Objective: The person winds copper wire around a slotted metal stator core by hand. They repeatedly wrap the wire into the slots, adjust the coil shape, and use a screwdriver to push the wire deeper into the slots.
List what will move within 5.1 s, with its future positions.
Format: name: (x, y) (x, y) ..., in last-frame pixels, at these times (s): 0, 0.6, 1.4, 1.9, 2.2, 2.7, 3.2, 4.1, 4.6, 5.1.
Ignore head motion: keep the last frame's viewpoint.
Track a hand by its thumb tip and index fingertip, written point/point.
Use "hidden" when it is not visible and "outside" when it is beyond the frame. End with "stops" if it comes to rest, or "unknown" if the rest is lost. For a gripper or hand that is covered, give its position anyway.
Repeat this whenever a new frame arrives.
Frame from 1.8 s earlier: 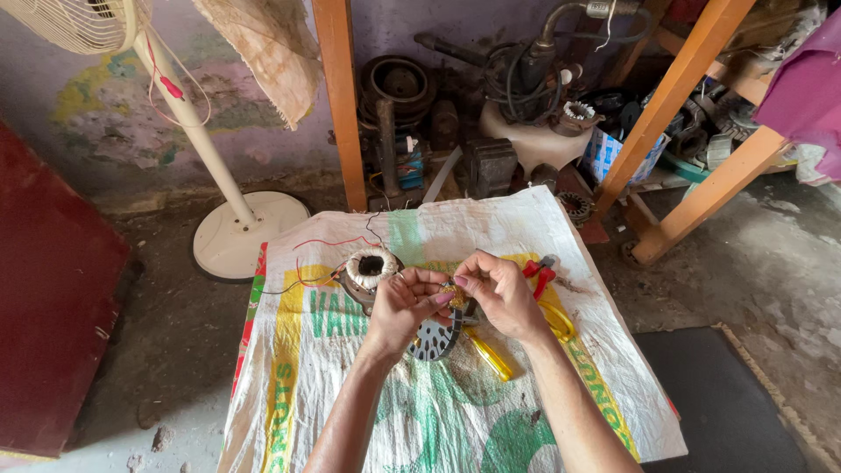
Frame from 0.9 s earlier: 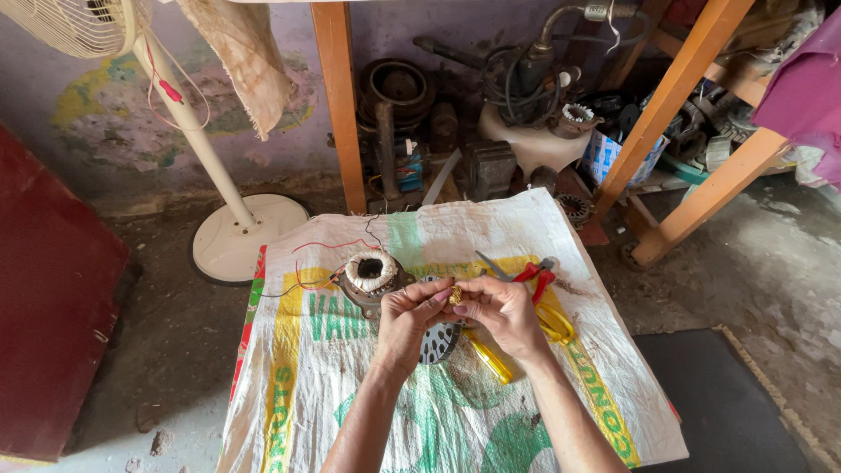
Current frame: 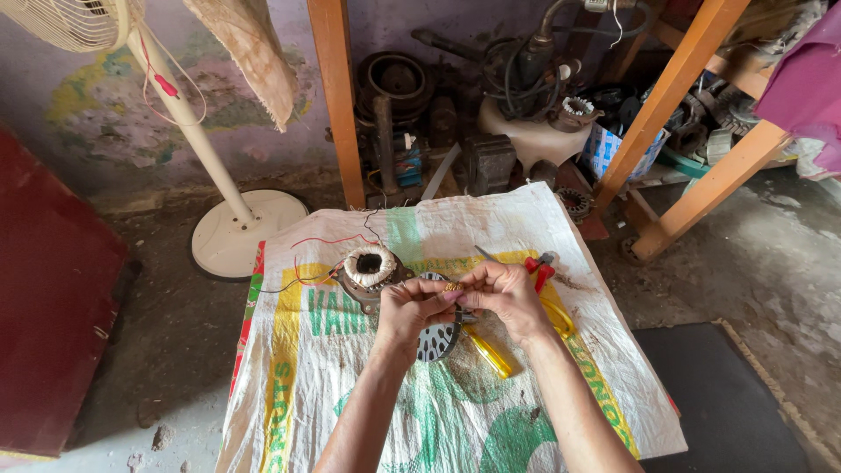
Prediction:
small bundle of copper wire: (453, 286) (442, 282) (452, 290) (454, 284) (450, 280) (449, 290) (454, 272) (444, 273) (456, 266) (463, 267)
left hand: (451, 292)/(449, 288) (433, 274)/(434, 271) (438, 292)/(442, 284) (438, 287)/(441, 281) (440, 279)/(442, 273) (441, 291)/(443, 286) (444, 268)/(446, 266) (439, 264)/(440, 266) (448, 263)/(450, 258) (461, 268)/(460, 263)
right hand: (460, 297)/(460, 287) (451, 309)/(444, 301) (481, 318)/(468, 313) (475, 294)/(474, 294) (470, 310)/(467, 303) (455, 287)/(458, 290) (459, 287)/(453, 284) (453, 267)/(458, 263) (453, 278)/(449, 265) (463, 289)/(459, 273)

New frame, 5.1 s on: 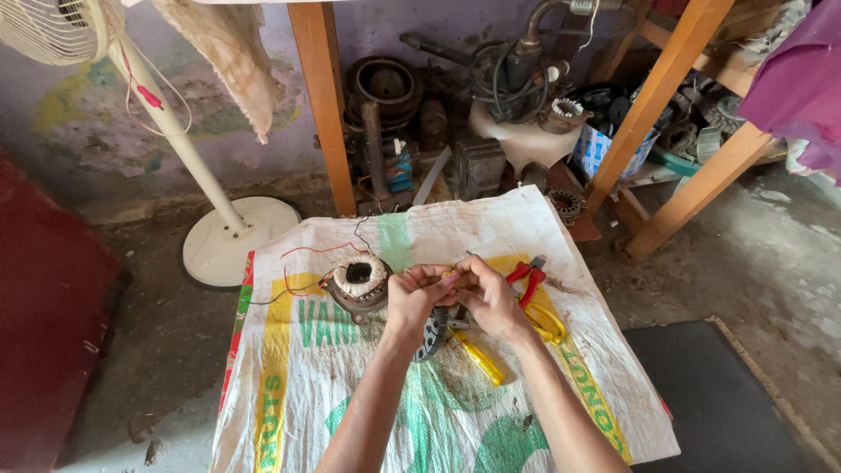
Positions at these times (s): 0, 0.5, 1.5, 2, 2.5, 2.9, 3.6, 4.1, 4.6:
small bundle of copper wire: (453, 275) (458, 277) (439, 265) (434, 285) (437, 293) (439, 294) (445, 290) (435, 289) (432, 292)
left hand: (451, 276)/(451, 270) (450, 280)/(452, 272) (442, 265)/(437, 260) (428, 282)/(427, 271) (433, 286)/(435, 277) (436, 290)/(436, 281) (454, 298)/(442, 289) (431, 277)/(430, 276) (424, 281)/(424, 275)
right hand: (454, 296)/(450, 281) (457, 297)/(452, 280) (447, 308)/(450, 279) (447, 304)/(448, 279) (446, 304)/(441, 295) (444, 301)/(443, 298) (460, 302)/(452, 291) (448, 299)/(447, 281) (448, 314)/(434, 311)

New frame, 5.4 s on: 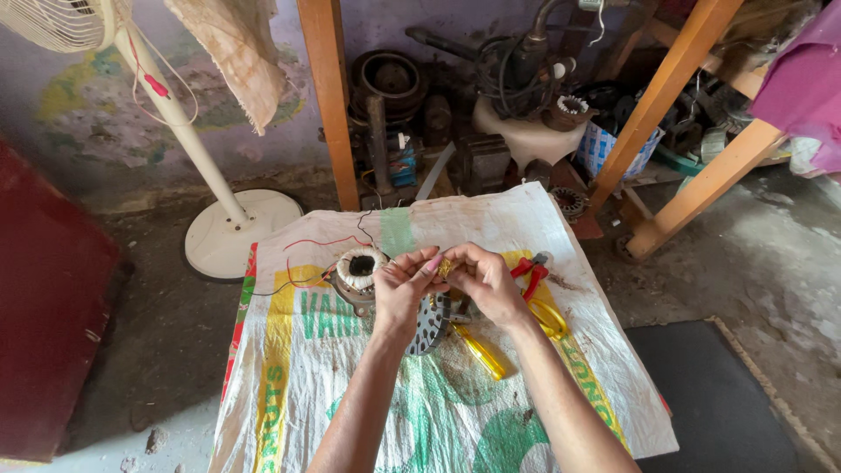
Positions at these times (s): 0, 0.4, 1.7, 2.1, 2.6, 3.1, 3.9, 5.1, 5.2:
small bundle of copper wire: (444, 267) (446, 268) (437, 293) (432, 295) (446, 281) (443, 290) (441, 278) (439, 266) (445, 274)
left hand: (433, 261)/(434, 253) (440, 261)/(442, 256) (421, 290)/(429, 273) (422, 289)/(431, 285) (440, 277)/(440, 277) (435, 286)/(439, 282) (431, 271)/(435, 270) (432, 265)/(431, 259) (434, 274)/(436, 265)
right hand: (452, 278)/(445, 267) (441, 288)/(440, 285) (447, 302)/(443, 300) (444, 293)/(442, 291) (450, 284)/(444, 284) (451, 293)/(444, 285) (444, 296)/(439, 284) (452, 302)/(454, 301) (452, 293)/(453, 291)

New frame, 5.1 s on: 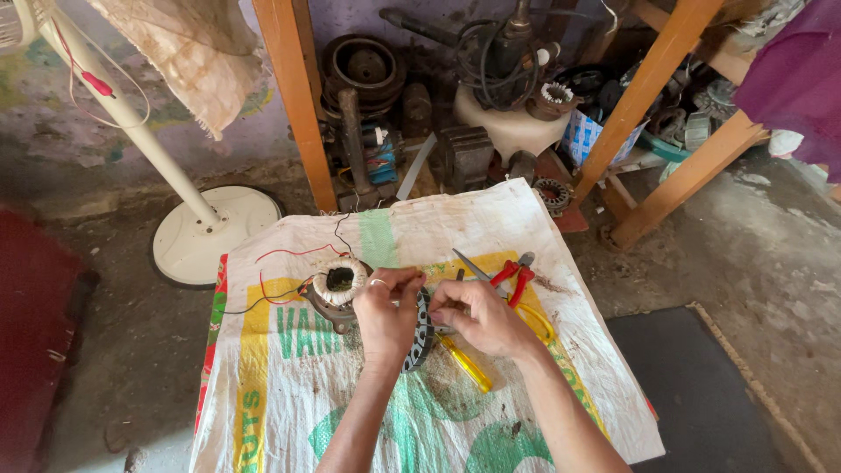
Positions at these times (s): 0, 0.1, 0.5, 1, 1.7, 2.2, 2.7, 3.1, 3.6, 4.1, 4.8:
small bundle of copper wire: (422, 281) (429, 290) (425, 301) (414, 316) (397, 268) (402, 280) (421, 300) (415, 288) (418, 295) (422, 296) (407, 281)
left hand: (415, 280)/(413, 274) (418, 290)/(419, 281) (413, 292)/(419, 284) (397, 308)/(413, 297) (384, 266)/(392, 248) (393, 277)/(398, 267) (417, 298)/(419, 290) (407, 283)/(404, 271) (404, 294)/(411, 289) (414, 290)/(411, 279) (391, 276)/(399, 268)
right hand: (437, 319)/(439, 318) (437, 310)/(437, 309) (433, 302)/(436, 299) (436, 307)/(437, 304) (424, 280)/(424, 275) (435, 322)/(432, 320) (419, 276)/(424, 281) (429, 292)/(417, 285) (434, 295)/(429, 291) (429, 308)/(424, 295) (439, 300)/(436, 299)

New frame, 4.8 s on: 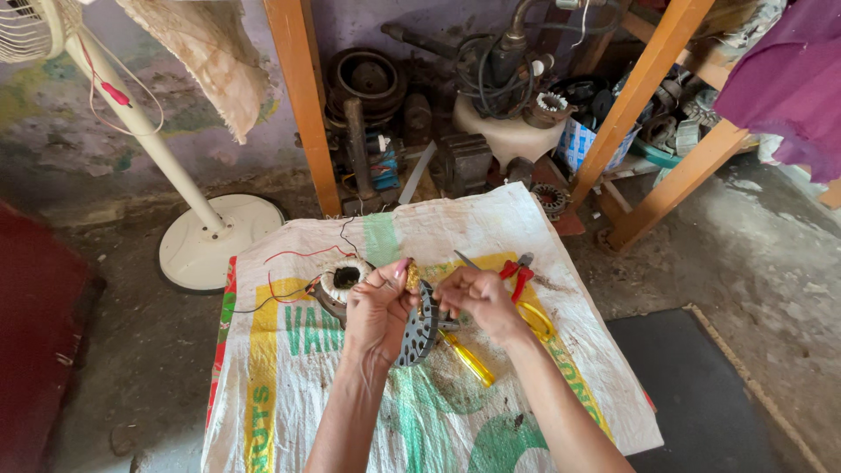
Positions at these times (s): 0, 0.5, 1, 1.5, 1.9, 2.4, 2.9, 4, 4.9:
small bundle of copper wire: (413, 277) (410, 270) (424, 304) (429, 290) (437, 293) (393, 281) (388, 307) (388, 330) (389, 330)
left hand: (398, 271)/(405, 264) (401, 268)/(399, 262) (427, 300)/(429, 298) (419, 287)/(418, 276) (433, 293)/(435, 276) (387, 271)/(390, 265) (380, 301)/(382, 296) (378, 332)/(381, 320) (381, 328)/(385, 319)
right hand: (443, 296)/(440, 295) (442, 327)/(446, 327) (425, 293)/(431, 294) (436, 313)/(435, 311) (447, 316)/(449, 317) (470, 283)/(464, 268) (442, 328)/(453, 303) (450, 303)/(445, 288) (383, 330)/(382, 314)

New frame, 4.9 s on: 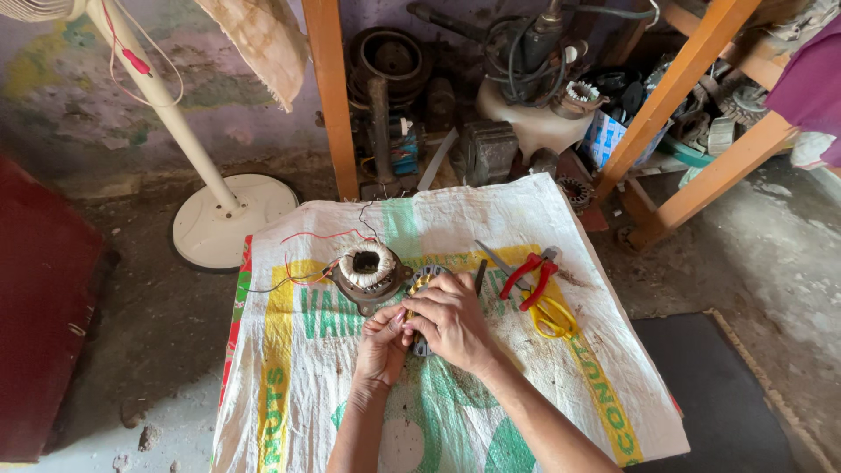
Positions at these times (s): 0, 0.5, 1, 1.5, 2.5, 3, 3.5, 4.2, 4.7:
small bundle of copper wire: (410, 318) (411, 320) (425, 296) (439, 299) (456, 263) (451, 258) (451, 257) (459, 267) (455, 276)
left hand: (400, 315)/(405, 306) (402, 318)/(405, 317) (413, 299)/(417, 298) (431, 283)/(430, 288) (450, 265)/(447, 249) (438, 246)/(442, 242) (441, 238)/(440, 235) (448, 270)/(454, 260) (448, 276)/(454, 258)
right hand: (405, 317)/(405, 300) (415, 313)/(408, 310) (432, 311)/(437, 276) (450, 325)/(444, 325) (467, 280)/(461, 274) (468, 283)/(458, 279) (464, 259)/(464, 264) (469, 287)/(470, 286) (461, 283)/(458, 272)

